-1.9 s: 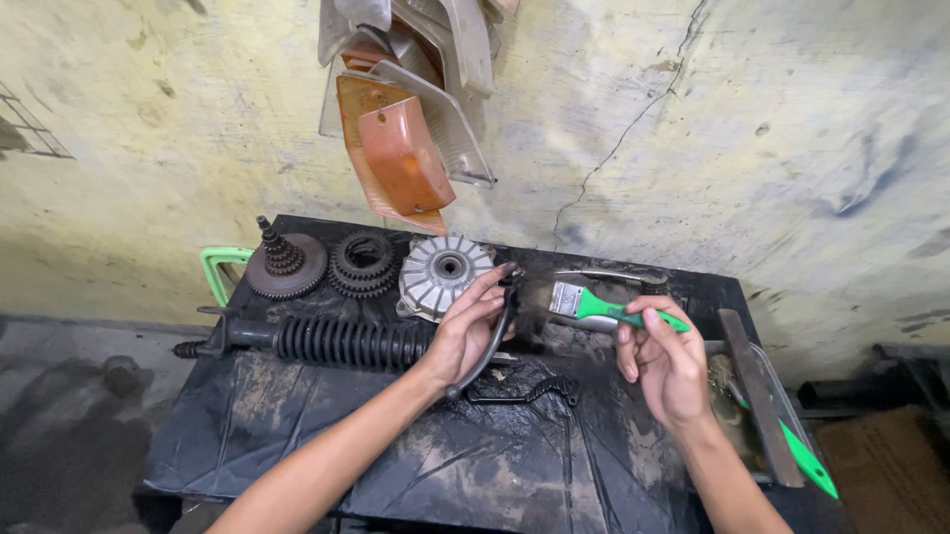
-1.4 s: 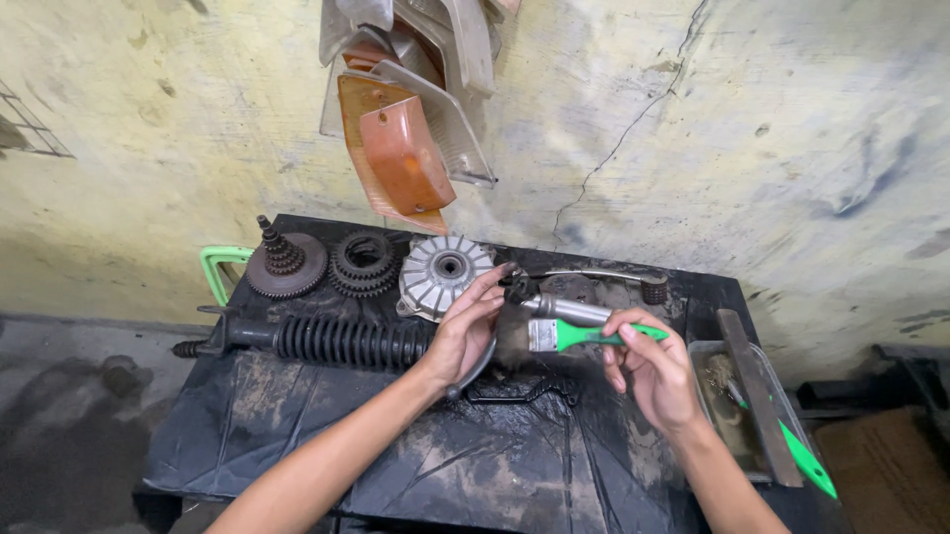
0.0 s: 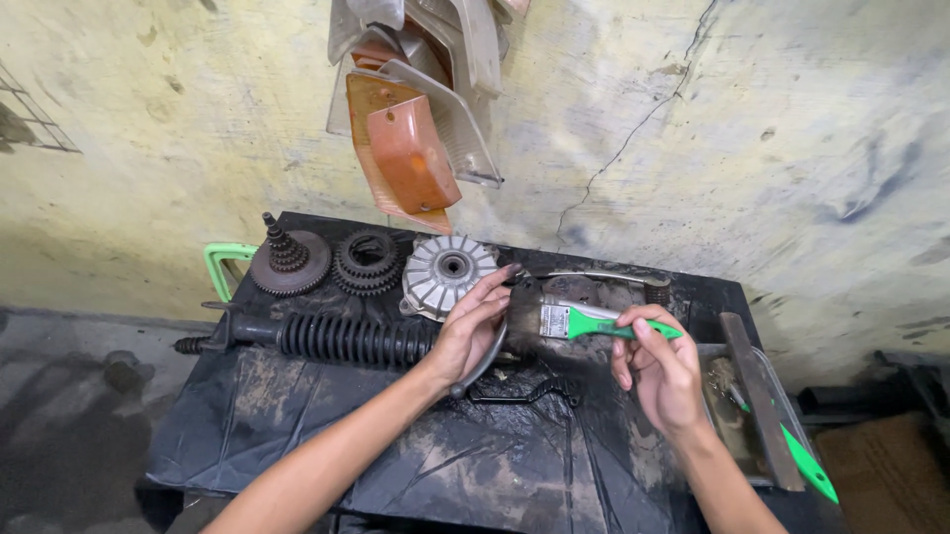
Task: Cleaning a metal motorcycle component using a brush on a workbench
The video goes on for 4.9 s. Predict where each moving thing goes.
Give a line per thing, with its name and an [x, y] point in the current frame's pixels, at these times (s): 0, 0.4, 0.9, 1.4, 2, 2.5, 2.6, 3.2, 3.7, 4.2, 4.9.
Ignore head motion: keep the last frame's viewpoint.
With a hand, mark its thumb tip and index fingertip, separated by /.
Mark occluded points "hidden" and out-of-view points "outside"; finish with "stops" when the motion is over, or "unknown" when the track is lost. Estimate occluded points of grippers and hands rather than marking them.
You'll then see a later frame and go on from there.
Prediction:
green-handled paint brush: [588, 323] [596, 317] [597, 323] [602, 308] [603, 308] [542, 372] [538, 378] [604, 308] [559, 360] [601, 316] [562, 357]
left hand: [505, 300]/[515, 266] [513, 304]/[512, 264] [512, 305]/[511, 270] [506, 303]/[514, 278] [506, 303]/[516, 279] [507, 304]/[514, 279] [507, 305]/[514, 280] [504, 304]/[517, 282] [507, 307]/[519, 285] [504, 304]/[517, 283] [504, 306]/[514, 280]
right hand: [642, 326]/[620, 324] [651, 321]/[631, 317] [652, 323]/[633, 323] [659, 318]/[637, 312] [659, 318]/[636, 310] [584, 361]/[570, 365] [580, 364]/[563, 371] [659, 317]/[637, 314] [609, 348]/[586, 350] [656, 321]/[634, 317] [608, 349]/[592, 353]

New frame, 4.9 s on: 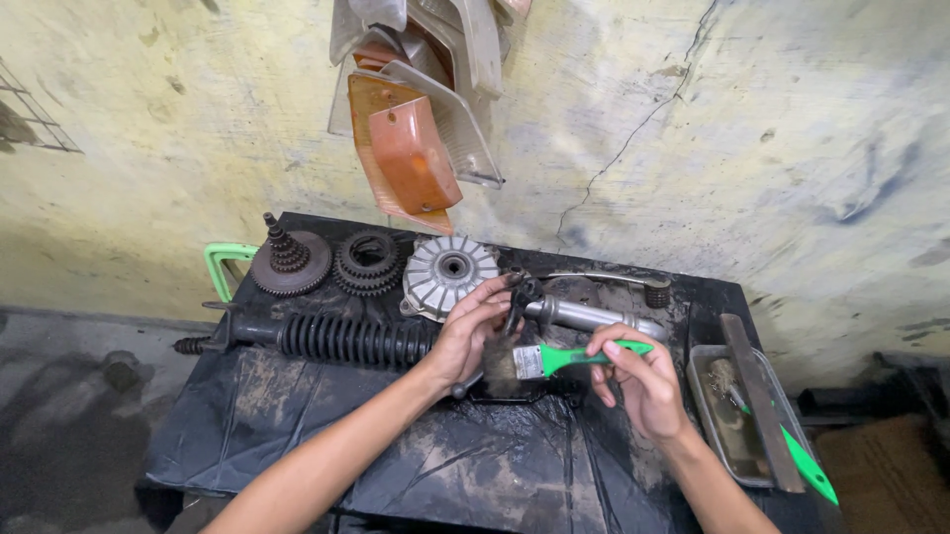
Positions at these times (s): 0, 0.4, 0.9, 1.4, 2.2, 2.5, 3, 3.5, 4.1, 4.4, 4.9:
green-handled paint brush: [563, 357] [605, 312] [589, 325] [539, 377] [594, 315] [589, 315] [580, 317] [601, 308] [598, 308] [598, 306] [589, 315]
right hand: [609, 350]/[593, 354] [660, 321]/[638, 316] [643, 330]/[621, 329] [582, 367]/[566, 372] [650, 322]/[626, 317] [644, 324]/[620, 317] [632, 329]/[608, 321] [657, 322]/[633, 313] [653, 320]/[630, 310] [652, 318]/[629, 308] [644, 322]/[622, 316]

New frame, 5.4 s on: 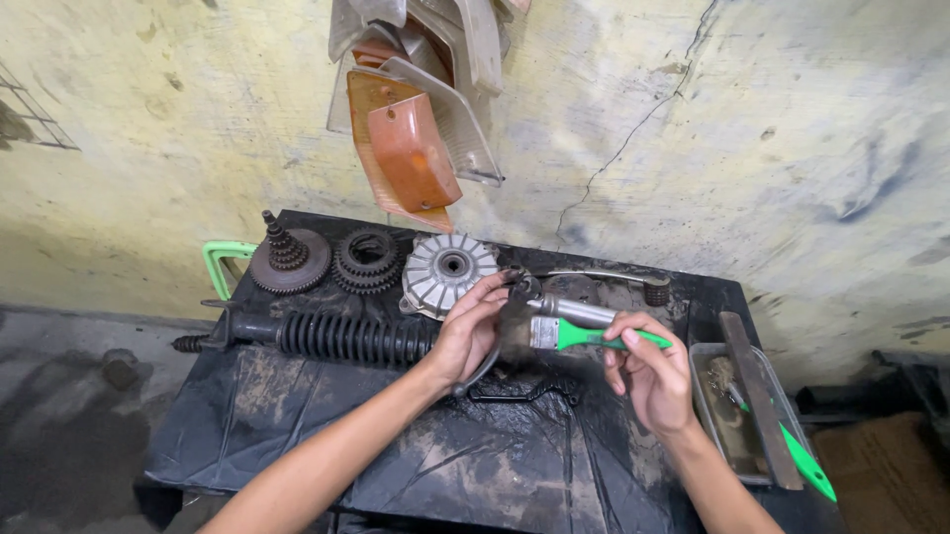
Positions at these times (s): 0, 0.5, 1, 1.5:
green-handled paint brush: [577, 335] [550, 380] [598, 316] [570, 347]
right hand: [632, 333]/[610, 336] [591, 365]/[575, 374] [653, 318]/[630, 318] [616, 342]/[599, 345]

